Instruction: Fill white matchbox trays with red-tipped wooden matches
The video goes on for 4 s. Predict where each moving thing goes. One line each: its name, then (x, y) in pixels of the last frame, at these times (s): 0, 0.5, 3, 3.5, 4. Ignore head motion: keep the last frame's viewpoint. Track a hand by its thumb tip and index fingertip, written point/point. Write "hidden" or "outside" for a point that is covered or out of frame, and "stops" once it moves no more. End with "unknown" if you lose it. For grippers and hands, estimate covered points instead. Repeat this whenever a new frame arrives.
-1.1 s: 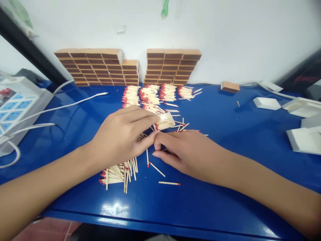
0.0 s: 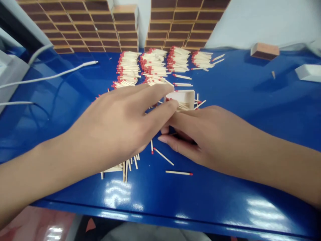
white matchbox tray with matches: (181, 101) (171, 103) hidden hidden hidden
left hand: (162, 118)/(170, 108) (159, 131)/(162, 119) unknown
right hand: (165, 136)/(164, 130) (167, 136)/(179, 141) (170, 138)/(173, 136) (167, 138)/(172, 137) (168, 137)/(183, 139)

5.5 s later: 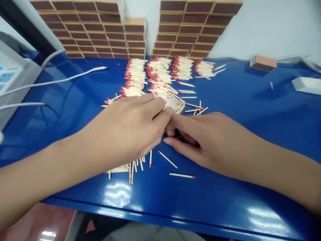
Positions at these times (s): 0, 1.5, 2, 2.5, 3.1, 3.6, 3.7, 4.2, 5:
white matchbox tray with matches: (175, 107) (165, 111) hidden hidden (170, 109) (170, 107) (170, 108) (170, 108) (165, 111)
left hand: (166, 131)/(161, 122) (150, 159)/(163, 142) unknown
right hand: (170, 139)/(176, 138) (174, 141)/(175, 137) (171, 137)/(176, 138) (174, 136)/(174, 136) (170, 135)/(174, 136) (171, 136)/(175, 137) (170, 137)/(174, 137) (180, 116)/(185, 116) (178, 112)/(183, 113)

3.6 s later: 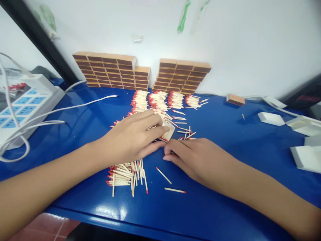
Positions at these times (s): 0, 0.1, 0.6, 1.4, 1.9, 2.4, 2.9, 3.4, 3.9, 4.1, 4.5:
red-tipped wooden match: hidden hidden (180, 151) (180, 151) (180, 151) (180, 151) (180, 151) (178, 151) (187, 149) stops
left hand: (164, 143)/(167, 132) (164, 142)/(169, 132) (165, 142)/(167, 134) (168, 146)/(155, 137) (166, 145)/(167, 133) (166, 141)/(169, 116) (163, 140)/(170, 116) (161, 139)/(166, 116) (162, 137)/(169, 115) (164, 142)/(172, 117) (162, 133)/(166, 110)
right hand: (168, 154)/(171, 155) (167, 155)/(170, 155) (175, 138)/(179, 138) (172, 136)/(177, 136) (178, 132)/(172, 130) (177, 123)/(176, 126) (179, 129)/(174, 132) (185, 151)/(185, 151) (183, 134)/(185, 136) (177, 130)/(174, 131) (189, 147)/(188, 143)

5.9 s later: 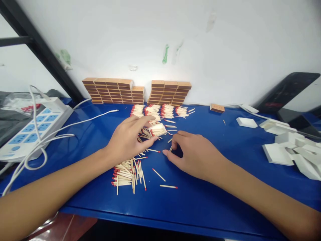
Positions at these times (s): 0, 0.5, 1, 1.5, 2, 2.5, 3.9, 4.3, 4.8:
white matchbox tray with matches: (157, 131) (157, 129) (161, 136) (157, 130) (157, 130) (157, 131) (162, 141) (162, 140) (164, 145)
red-tipped wooden match: (171, 148) (166, 146) (168, 132) hidden hidden hidden hidden hidden hidden
red-tipped wooden match: hidden hidden hidden (168, 146) (171, 148) (171, 148) (170, 127) hidden hidden
red-tipped wooden match: hidden hidden hidden hidden hidden (186, 145) (186, 145) (187, 146) (175, 138)
left hand: (155, 136)/(155, 118) (154, 135)/(154, 117) (158, 143)/(161, 123) (155, 137)/(155, 119) (156, 138)/(155, 119) (156, 137)/(155, 120) (160, 148)/(164, 126) (160, 146)/(163, 126) (162, 152)/(167, 130)
right hand: (166, 150)/(175, 151) (172, 143)/(174, 146) (171, 133)/(172, 135) (170, 143)/(175, 145) (176, 138)/(171, 142) (176, 144)/(182, 145) (174, 131)/(174, 131) (187, 147)/(190, 146) (176, 139)/(179, 142)

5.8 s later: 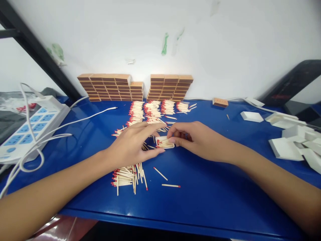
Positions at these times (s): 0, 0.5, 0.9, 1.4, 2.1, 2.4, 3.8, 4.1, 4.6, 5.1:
red-tipped wooden match: hidden (175, 137) (171, 134) (168, 129) (168, 124) hidden hidden hidden hidden hidden
left hand: (163, 150)/(167, 126) (163, 150)/(167, 125) (163, 150)/(167, 125) (163, 150)/(167, 126) (163, 151)/(167, 123) (162, 151)/(168, 124) (163, 156)/(172, 134) (163, 156)/(170, 133) stops
right hand: (170, 139)/(170, 141) (173, 134)/(171, 137) (171, 134)/(172, 139) (169, 131)/(172, 137) (171, 127)/(170, 128) (170, 131)/(164, 123) (167, 138)/(168, 142) (167, 139)/(170, 142) stops

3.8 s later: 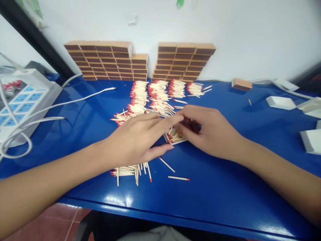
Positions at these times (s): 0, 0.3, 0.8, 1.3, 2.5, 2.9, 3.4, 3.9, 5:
left hand: (170, 145)/(184, 120) (170, 145)/(181, 119) (170, 145)/(181, 119) (170, 144)/(180, 117) (171, 144)/(180, 125) (172, 146)/(179, 128) (170, 149)/(176, 131) (168, 148)/(178, 131) (164, 149)/(179, 127)

